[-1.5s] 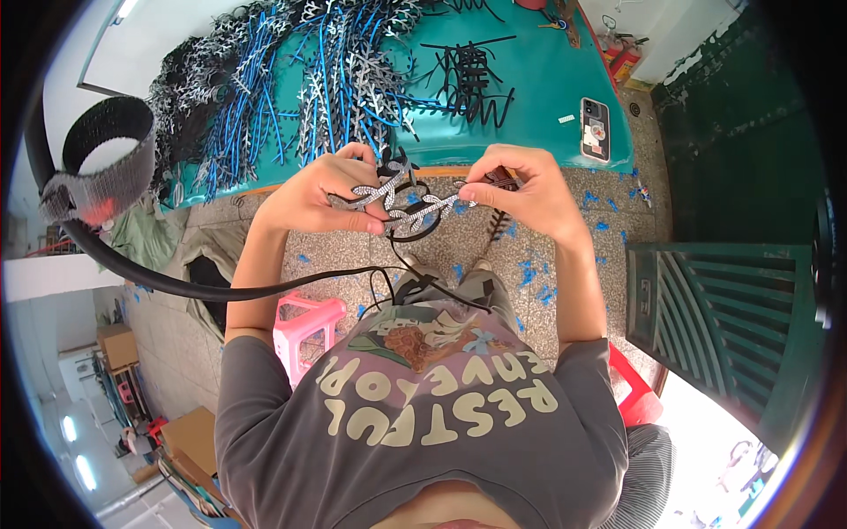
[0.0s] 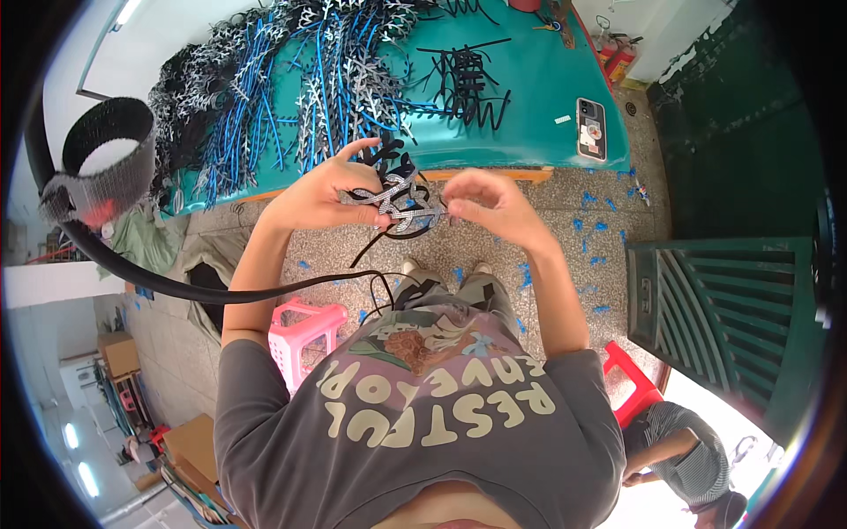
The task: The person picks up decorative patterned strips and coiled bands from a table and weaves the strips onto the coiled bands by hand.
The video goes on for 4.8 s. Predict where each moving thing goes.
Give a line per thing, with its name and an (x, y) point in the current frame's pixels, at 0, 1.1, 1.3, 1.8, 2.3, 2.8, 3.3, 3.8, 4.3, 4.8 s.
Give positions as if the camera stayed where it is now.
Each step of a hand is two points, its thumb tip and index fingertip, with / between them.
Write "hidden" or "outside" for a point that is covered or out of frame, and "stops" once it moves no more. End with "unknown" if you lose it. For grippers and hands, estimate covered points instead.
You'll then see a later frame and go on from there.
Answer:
silver leaf-patterned strip: (397, 198) (391, 228) (400, 215) (391, 191) (381, 191) (377, 191) (370, 208) (356, 214) (367, 213) (376, 214)
black coiled band: (408, 221) (405, 252) (416, 235) (405, 208) (392, 205) (373, 198) (372, 211) (363, 216) (381, 224) (388, 223)
left hand: (383, 227)/(376, 208) (366, 267)/(364, 252) (365, 245)/(364, 233) (392, 224)/(392, 208) (371, 234)/(366, 217) (368, 227)/(354, 211) (363, 252)/(341, 237) (362, 264)/(344, 244) (354, 256)/(351, 239) (305, 205)/(368, 200)
right hand: (449, 212)/(445, 196) (429, 225)/(423, 204) (436, 223)/(431, 214) (490, 164)/(492, 159) (460, 135)/(454, 138) (483, 167)/(501, 158) (441, 126)/(454, 120) (389, 151)/(401, 143) (419, 170)/(415, 151) (421, 231)/(422, 213)

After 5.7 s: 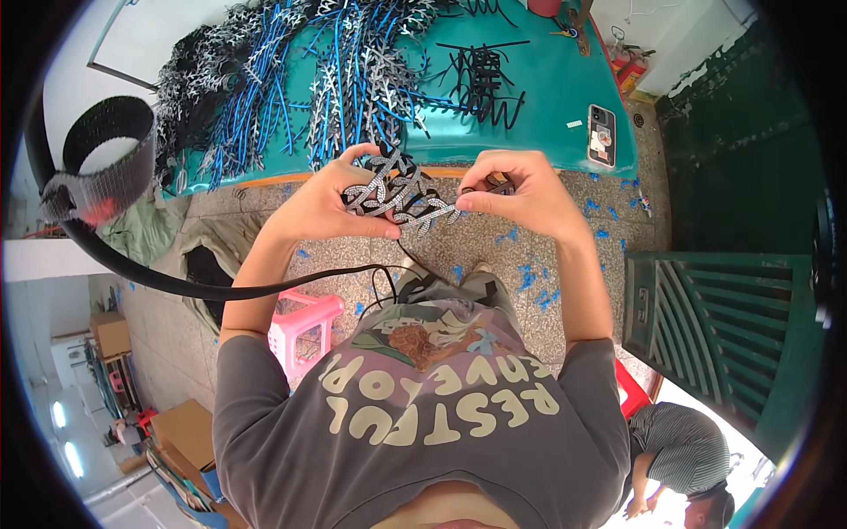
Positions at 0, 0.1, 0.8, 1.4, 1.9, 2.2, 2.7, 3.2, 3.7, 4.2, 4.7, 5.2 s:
silver leaf-patterned strip: (397, 198) (397, 199) (394, 197) (395, 169) (408, 187) (407, 199) (399, 184) (397, 173) (387, 189) (361, 194) (317, 175) (268, 185)
black coiled band: (397, 198) (397, 199) (400, 196) (393, 173) (395, 183) (396, 191) (391, 183) (391, 172) (388, 182) (364, 190) (318, 171) (269, 182)
left hand: (394, 236)/(392, 214) (394, 240)/(391, 218) (390, 238)/(392, 211) (404, 209)/(395, 194) (410, 227)/(390, 210) (404, 236)/(383, 224) (393, 231)/(395, 201) (414, 207)/(408, 192) (406, 224)/(396, 202) (376, 229)/(372, 211) (337, 195)/(344, 178) (290, 206)/(281, 173)
right hand: (462, 204)/(467, 197) (459, 201)/(463, 192) (444, 212)/(442, 200) (487, 168)/(490, 158) (480, 136)/(469, 138) (457, 145)/(454, 145) (434, 157)/(428, 158) (431, 163)/(437, 141) (465, 138)/(460, 135) (421, 146)/(417, 138) (345, 165)/(348, 159) (299, 148)/(310, 120)

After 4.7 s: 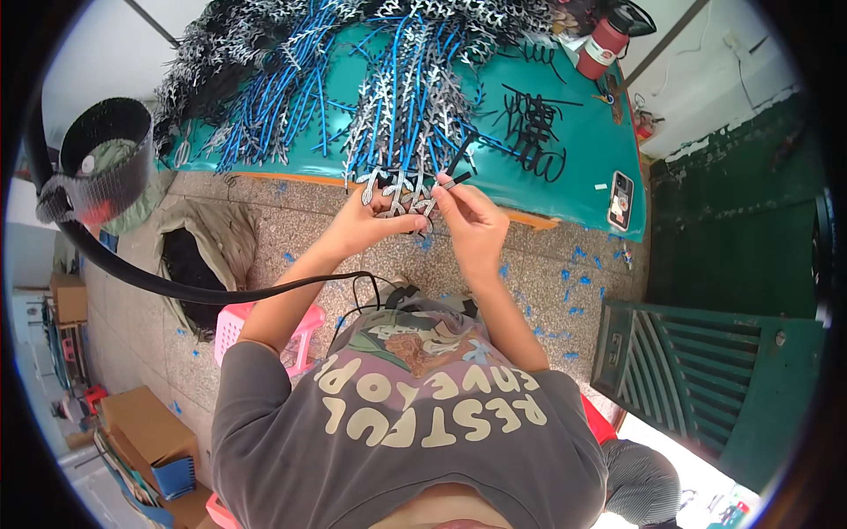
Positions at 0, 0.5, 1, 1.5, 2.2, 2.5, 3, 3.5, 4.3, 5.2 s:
silver leaf-patterned strip: (401, 196) (337, 191) (346, 182) (399, 34) hidden hidden hidden hidden hidden hidden
black coiled band: (402, 192) (339, 189) (350, 180) (403, 34) hidden hidden hidden hidden hidden hidden
silver leaf-patterned strip: hidden hidden hidden hidden (368, 81) (328, 74) (363, 102) (517, 123) (560, 201) (557, 196)
blue backing strip: hidden hidden hidden hidden hidden hidden hidden (517, 123) (562, 201) (559, 197)
left hand: (423, 224)/(424, 205) (361, 221)/(351, 181) (361, 212)/(355, 178) (342, 76)/(360, 83) (356, 58)/(359, 62) (302, 41)/(326, 35) (272, 59)/(292, 56) (370, 98)/(393, 100) (451, 180)/(449, 178) (475, 204)/(475, 202)
right hand: (438, 194)/(440, 188) (395, 162)/(408, 135) (414, 127)/(421, 118) (429, 32)/(411, 22) (420, 75)/(419, 68) (352, 120)/(359, 130) (503, 177)/(502, 168) (649, 184)/(649, 171) (485, 185)/(492, 186) (485, 208)/(489, 203)

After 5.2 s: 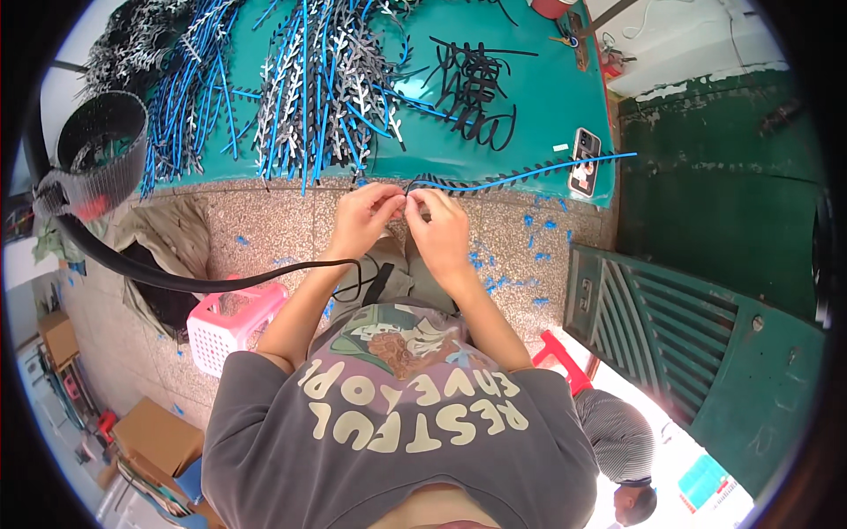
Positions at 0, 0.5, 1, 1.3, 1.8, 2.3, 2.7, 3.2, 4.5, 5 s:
silver leaf-patterned strip: (500, 180) (500, 179) (502, 180) (499, 181) (472, 189) (457, 181) (413, 223) (274, 317) hidden (496, 176)
blue backing strip: (503, 181) (503, 179) (506, 179) (505, 179) (521, 175) (581, 160) (617, 165) (684, 132) hidden hidden
left hand: (398, 199)/(400, 194) (403, 199)/(403, 195) (400, 199)/(400, 194) (394, 199)/(396, 196) (360, 203)/(363, 202) (296, 237)/(292, 235) (251, 289)/(250, 292) (186, 394)/(186, 395) (453, 136)/(456, 139) (456, 111)/(449, 107)
right hand: (411, 204)/(414, 198) (414, 199)/(415, 194) (408, 200)/(412, 196) (414, 194)/(410, 193) (487, 187)/(484, 188) (665, 148)/(659, 147) (712, 143)/(706, 141) (731, 133)/(725, 129) (524, 257)/(529, 251) (499, 167)/(496, 167)

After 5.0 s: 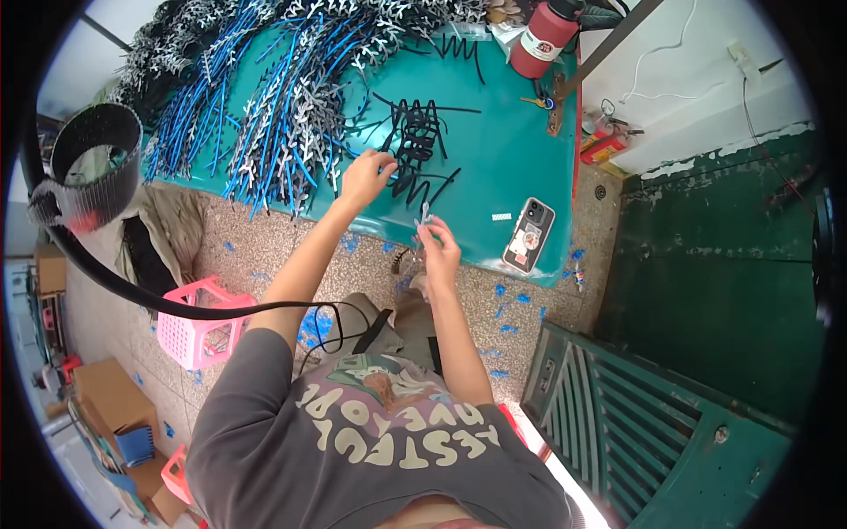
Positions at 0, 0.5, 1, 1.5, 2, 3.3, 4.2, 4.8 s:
silver leaf-patterned strip: (418, 238) (412, 242) (428, 302) (430, 275) (347, 335) (356, 443) (320, 450) (321, 440)
black coiled band: (455, 48) (455, 48) (478, 55) (386, 228) (308, 313) (333, 423) (299, 427) (307, 418)
left hand: (394, 168)/(389, 164) (393, 49)/(395, 44) (471, 65)/(473, 57) (433, 235)/(431, 231) (349, 259)/(360, 284) (328, 419)/(337, 422) (292, 451)/(301, 444) (307, 438)/(309, 437)
right hand: (421, 229)/(422, 229) (411, 245)/(413, 245) (425, 306)/(429, 303) (432, 290)/(441, 286) (344, 346)/(350, 336) (353, 447)/(356, 448) (322, 453)/(323, 463) (328, 447)/(329, 450)

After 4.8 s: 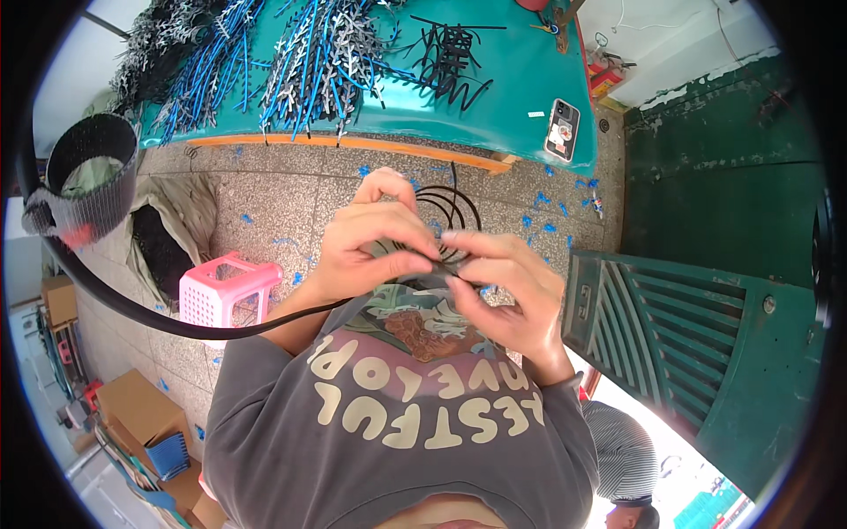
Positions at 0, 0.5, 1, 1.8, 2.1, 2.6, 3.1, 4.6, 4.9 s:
silver leaf-patterned strip: (450, 266) (476, 218) (469, 180) (461, 192) (440, 191) (413, 209) (334, 210) (206, 156) (207, 160)
black coiled band: (443, 216) (441, 199) (429, 209) (438, 228) (417, 234) (416, 244) (296, 218) (211, 184) (196, 186)
left hand: (427, 274)/(434, 264) (427, 184)/(428, 177) (405, 161)/(408, 161) (399, 158)/(402, 161) (405, 147)/(419, 154) (395, 225)/(393, 209) (274, 226)/(271, 216) (202, 183)/(203, 166) (178, 180)/(184, 177)
right hand: (455, 280)/(465, 269) (476, 228)/(502, 195) (483, 194)/(528, 137) (479, 207)/(520, 143) (462, 217)/(467, 198) (421, 214)/(419, 201) (361, 217)/(368, 211) (208, 172)/(213, 162) (231, 150)/(230, 155)

